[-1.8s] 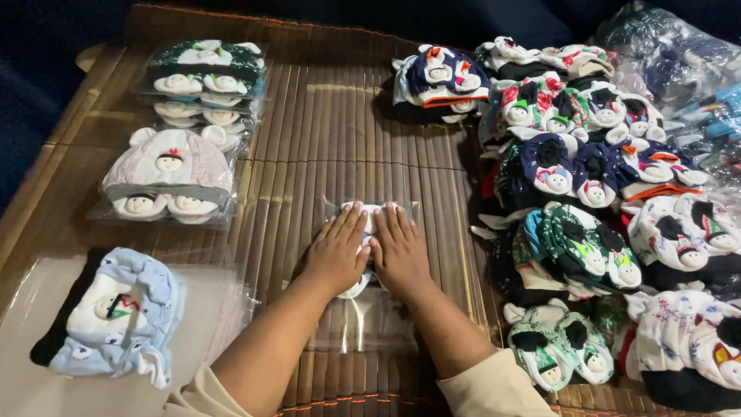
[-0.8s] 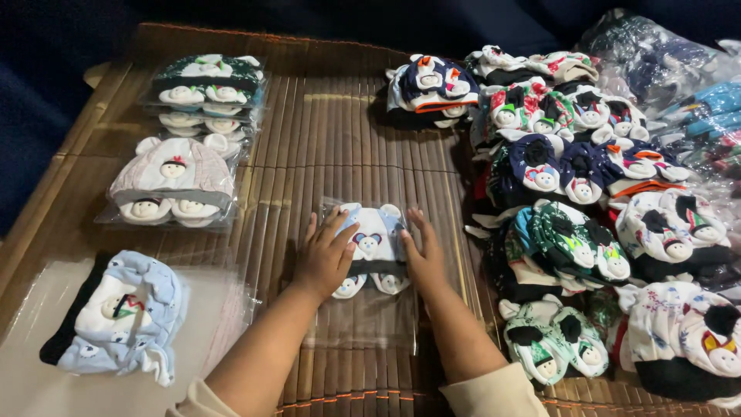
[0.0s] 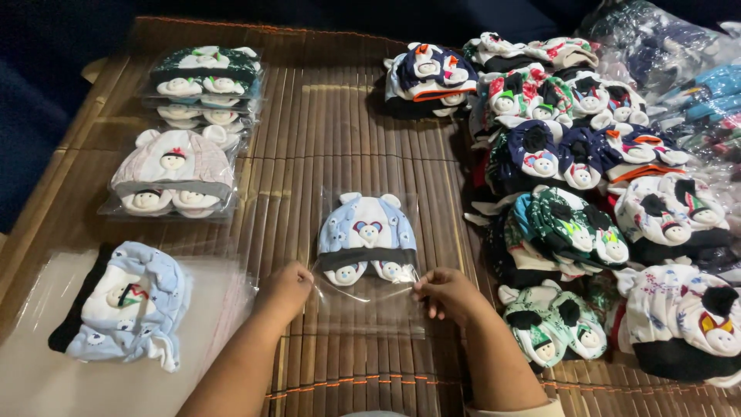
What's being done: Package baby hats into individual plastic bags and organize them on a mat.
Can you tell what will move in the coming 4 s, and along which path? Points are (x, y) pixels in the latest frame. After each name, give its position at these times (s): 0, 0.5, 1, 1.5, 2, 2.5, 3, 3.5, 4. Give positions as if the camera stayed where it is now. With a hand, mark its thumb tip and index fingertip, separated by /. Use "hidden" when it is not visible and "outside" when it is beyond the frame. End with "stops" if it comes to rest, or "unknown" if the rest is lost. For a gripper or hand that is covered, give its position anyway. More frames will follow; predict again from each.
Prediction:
left hand: (306, 282)/(308, 283) (319, 289)/(317, 287) (324, 279)/(316, 274) (322, 271)/(320, 275) (316, 279)/(314, 272) (313, 273)/(312, 271) (311, 274)/(314, 269) (307, 266)/(314, 265) (314, 259)/(317, 257)
right hand: (420, 287)/(421, 285) (415, 287)/(415, 289) (409, 276)/(411, 278) (407, 274)/(409, 277) (413, 285)/(415, 284) (412, 287)/(412, 284) (416, 281)/(414, 278) (419, 271)/(417, 269) (427, 269)/(425, 262)

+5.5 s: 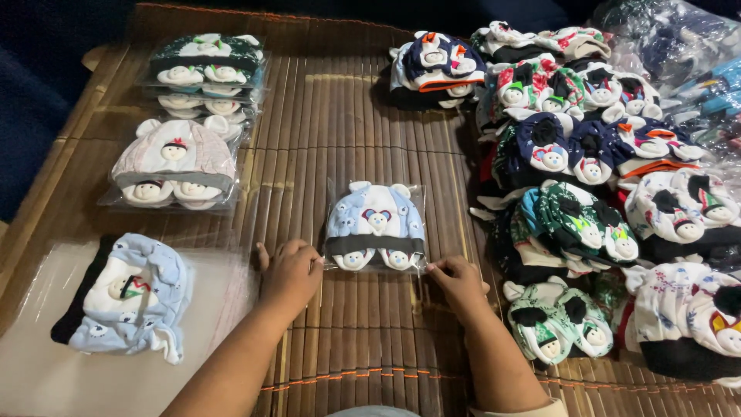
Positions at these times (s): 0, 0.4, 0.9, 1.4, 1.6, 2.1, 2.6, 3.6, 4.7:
left hand: (320, 263)/(318, 264) (325, 250)/(316, 239) (371, 226)/(368, 193) (371, 230)/(373, 194) (370, 227)/(371, 194) (370, 225)/(371, 194) (368, 224)/(369, 197) (355, 209)/(354, 183) (324, 191)/(336, 188)
right hand: (429, 270)/(433, 270) (419, 261)/(434, 251) (376, 227)/(389, 201) (375, 231)/(388, 201) (375, 228)/(387, 200) (375, 226)/(386, 199) (375, 226)/(384, 204) (384, 218)/(392, 195) (349, 282)/(347, 231)

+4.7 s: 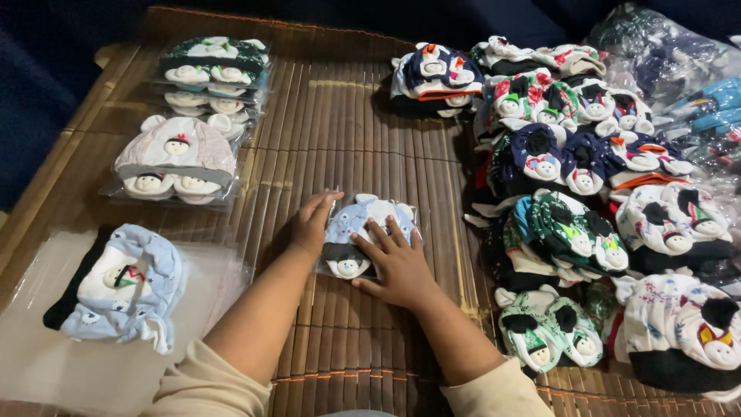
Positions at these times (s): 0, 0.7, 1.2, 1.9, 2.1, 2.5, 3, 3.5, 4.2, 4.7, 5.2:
light blue baby hat and booties in clear bag: (368, 235) (368, 243) (363, 246) (190, 145) (170, 142) (174, 147) (175, 149) (181, 151) stops
mint green baby bootie: (575, 331) (575, 331) (575, 331) (575, 331) (575, 331) (575, 331) (575, 331) (575, 331) (575, 331) (592, 330) (582, 338)
left hand: (331, 195)/(343, 192) (338, 238)/(332, 245) (330, 247)/(325, 236) (138, 130)/(139, 124) (115, 135)/(108, 134) (222, 213)/(210, 158) (204, 202)/(212, 167) (179, 194)/(213, 171) (392, 251)/(399, 203) (386, 253)/(382, 218) (382, 248)/(373, 221)
right hand: (353, 285)/(352, 234) (352, 293)/(353, 244) (368, 298)/(373, 249) (382, 278)/(385, 251) (386, 277)/(388, 250) (386, 277)/(388, 250) (387, 277)/(389, 249) (388, 275)/(391, 248) (431, 286)/(434, 255) (517, 358)/(536, 312) (530, 346)/(531, 316)

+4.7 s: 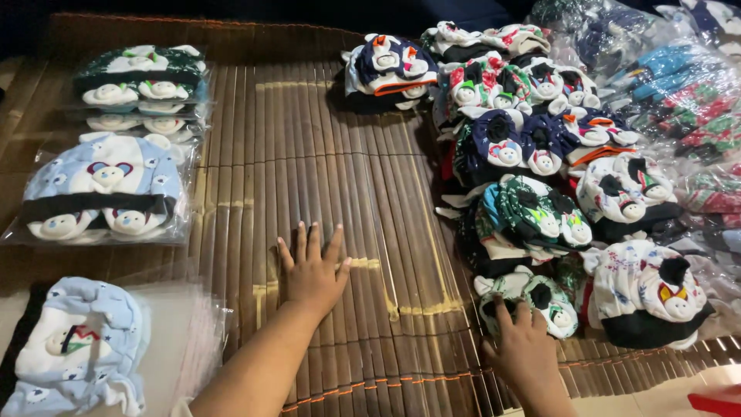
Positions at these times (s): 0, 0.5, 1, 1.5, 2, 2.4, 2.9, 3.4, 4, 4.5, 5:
mint green baby hat with ears and black brim: (521, 292) (517, 297) (400, 264) (337, 243) (334, 243) (338, 245) (338, 245) (329, 252) (336, 251) (347, 229) (334, 251)
mint green baby bootie: (507, 315) (500, 315) (378, 269) (303, 250) (304, 250) (304, 244) (270, 236) stops
mint green baby bootie: (551, 306) (544, 315) (418, 275) (357, 248) (358, 241) (374, 238) (398, 224) stops
left hand: (348, 260)/(338, 226) (343, 256)/(330, 230) (333, 248)/(327, 227) (291, 244)/(294, 224) (335, 278)/(321, 251) (299, 251)/(301, 235) (279, 267)/(289, 241) (322, 285)/(310, 255) (304, 264)/(317, 252) (297, 232)/(306, 198) (303, 290)/(325, 246)
right hand: (489, 341)/(501, 295) (499, 328)/(496, 299) (374, 268)/(385, 239) (310, 279)/(314, 232) (352, 288)/(344, 239) (399, 246)/(381, 219) (393, 254)/(381, 223) (360, 289)/(345, 249) (378, 279)/(359, 250) (406, 221)/(380, 202) (378, 277)/(353, 249)

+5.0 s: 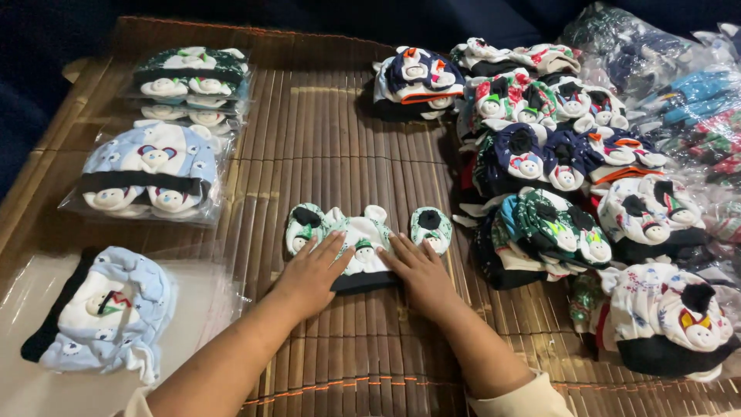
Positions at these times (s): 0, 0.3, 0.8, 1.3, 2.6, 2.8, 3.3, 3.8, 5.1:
mint green baby hat with ears and black brim: (362, 251) (364, 256) (362, 254) (369, 255) (376, 254) (370, 249) (378, 246) (389, 245) (379, 248)
mint green baby bootie: (431, 231) (431, 231) (431, 231) (431, 231) (454, 254) (416, 257) (393, 271) (407, 277) (396, 285)
left hand: (327, 287)/(353, 246) (328, 293)/(353, 249) (362, 294)/(373, 278) (359, 288)/(373, 265) (372, 272)/(372, 263) (372, 254)/(373, 247) (370, 251)/(374, 234) (383, 253)/(395, 242) (356, 294)/(386, 261)
right hand: (403, 281)/(380, 252) (381, 302)/(383, 261) (356, 247)/(365, 210) (390, 247)/(388, 211) (468, 263)/(469, 251) (419, 285)/(415, 259) (380, 303)/(373, 274) (382, 290)/(382, 287) (385, 283)/(386, 248)

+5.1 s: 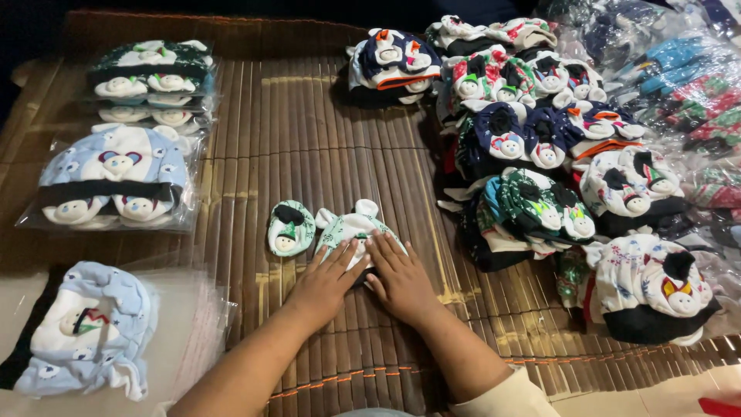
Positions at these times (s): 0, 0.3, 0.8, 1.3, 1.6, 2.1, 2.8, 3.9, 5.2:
mint green baby hat with ears and black brim: (360, 241) (360, 244) (366, 248) (365, 248) (352, 258) (353, 249) stops
mint green baby bootie: (291, 228) (291, 228) (290, 229) (293, 226) (355, 235) (400, 252) (338, 272) (340, 288) (340, 290)
mint green baby bootie: (376, 278) (375, 282) (366, 287) stops
left hand: (341, 289)/(368, 254) (344, 290)/(370, 257) (344, 292)/(345, 272) (351, 298)/(339, 285) (354, 286)/(356, 278) (347, 287)/(341, 277) (316, 264)/(315, 260) (335, 277)/(333, 265) (332, 274)/(341, 248)
right hand: (368, 276)/(367, 241) (373, 282)/(372, 246) (281, 281)/(277, 239) (300, 252)/(286, 230) (381, 231)/(379, 218) (406, 271)/(413, 254) (335, 312)/(328, 288) (352, 308)/(341, 291) (382, 281)/(374, 260)

